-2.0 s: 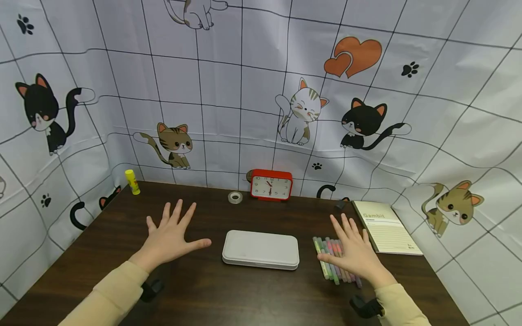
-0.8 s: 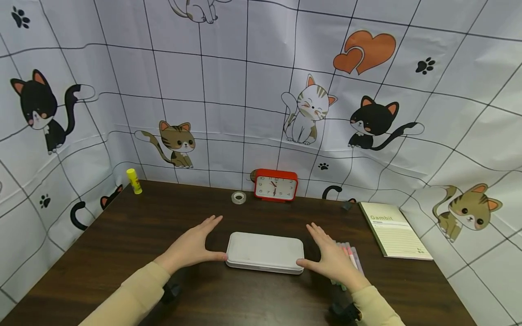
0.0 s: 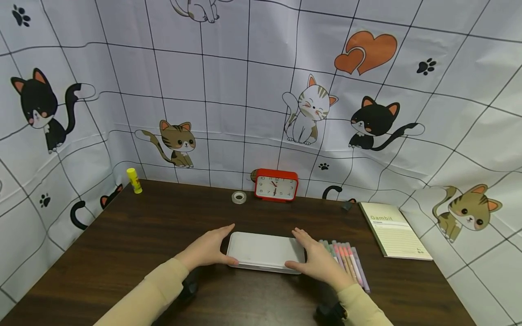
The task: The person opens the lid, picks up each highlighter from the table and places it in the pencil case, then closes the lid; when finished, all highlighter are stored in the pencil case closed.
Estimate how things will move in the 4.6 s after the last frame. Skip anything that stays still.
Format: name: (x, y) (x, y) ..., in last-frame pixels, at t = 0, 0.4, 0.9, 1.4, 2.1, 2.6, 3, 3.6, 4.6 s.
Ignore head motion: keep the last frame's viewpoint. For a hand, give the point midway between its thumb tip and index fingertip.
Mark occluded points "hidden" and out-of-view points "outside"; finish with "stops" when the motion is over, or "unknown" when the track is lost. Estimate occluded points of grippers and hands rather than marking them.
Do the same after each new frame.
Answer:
right hand: (285, 245) (274, 249) (269, 251) (267, 253) (266, 255) (266, 255) (266, 256) (265, 257) (267, 260)

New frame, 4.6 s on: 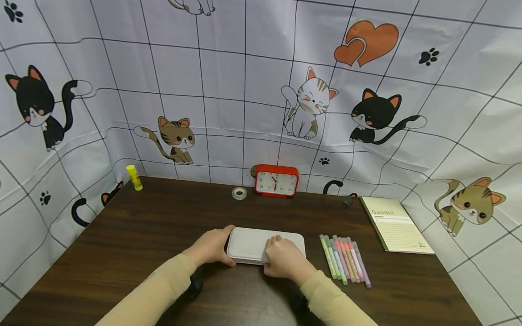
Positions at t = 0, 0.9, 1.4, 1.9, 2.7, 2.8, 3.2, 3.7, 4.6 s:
right hand: (268, 256) (267, 256) (265, 255) (265, 252) (267, 252) (267, 252) (266, 252) (267, 244) (269, 230)

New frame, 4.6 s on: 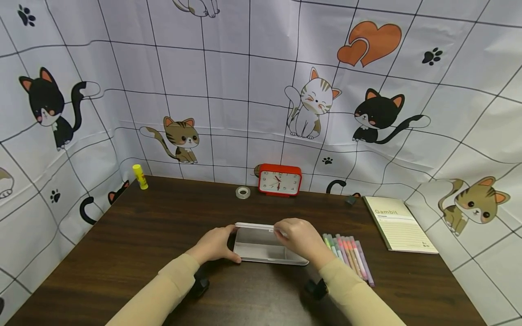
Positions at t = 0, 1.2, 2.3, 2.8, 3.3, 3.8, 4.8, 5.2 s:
white pencil case: (271, 244) (273, 242) (274, 237) stops
right hand: (272, 229) (273, 219) (275, 203) (274, 201) (275, 201) (276, 201) (319, 210) (343, 231)

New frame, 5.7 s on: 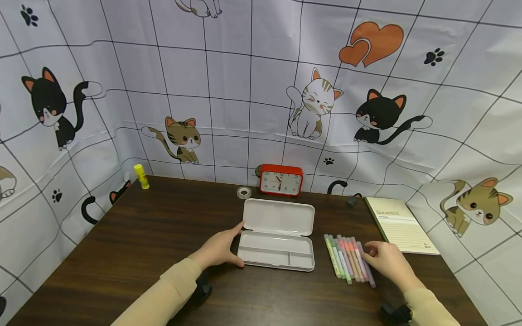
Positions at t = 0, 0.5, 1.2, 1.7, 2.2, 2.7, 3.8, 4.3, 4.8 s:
purple highlighter: (367, 265) (367, 263) (375, 260) (371, 252) (351, 244) (328, 241) (286, 238) stops
right hand: (359, 250) (363, 258) (369, 259) (365, 251) (346, 245) (324, 241) (282, 238) (280, 236) (287, 232)

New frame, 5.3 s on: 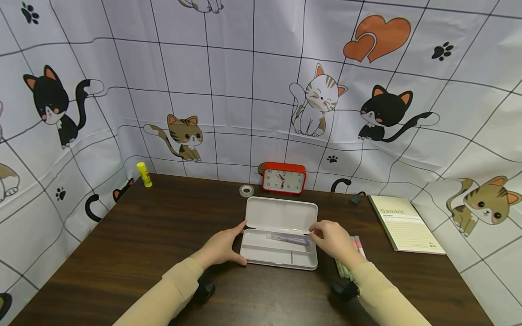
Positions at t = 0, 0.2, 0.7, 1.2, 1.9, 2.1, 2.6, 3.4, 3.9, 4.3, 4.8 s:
pink highlighter: (360, 247) (360, 247) (360, 247) (360, 247) (371, 260) (373, 259) (373, 256) (358, 245) (339, 238) (326, 237) (304, 238)
right hand: (307, 233) (314, 234) (334, 238) (351, 245) (360, 252) (362, 253) (366, 254) (352, 244) (333, 237) (320, 237) (302, 238)

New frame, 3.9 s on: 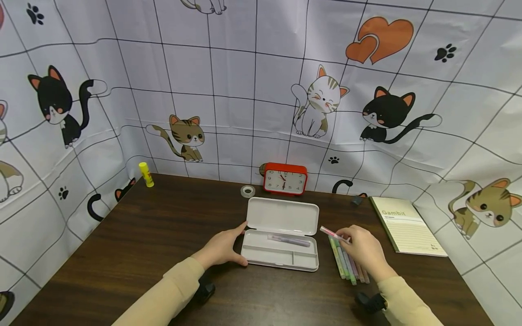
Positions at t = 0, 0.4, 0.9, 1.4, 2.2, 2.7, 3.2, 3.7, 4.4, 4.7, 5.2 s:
pink highlighter: (340, 239) (327, 239) (305, 239) (289, 240) (287, 244) stops
coral orange highlighter: (364, 272) (364, 272) (364, 272) (364, 272) (364, 272) (364, 272) (364, 272) (364, 272) (361, 262) (360, 261) (364, 256)
right hand: (334, 238) (321, 238) (304, 239) (287, 241) (285, 239) (300, 237) (324, 241) (344, 246) (353, 254) (355, 255) (362, 257)

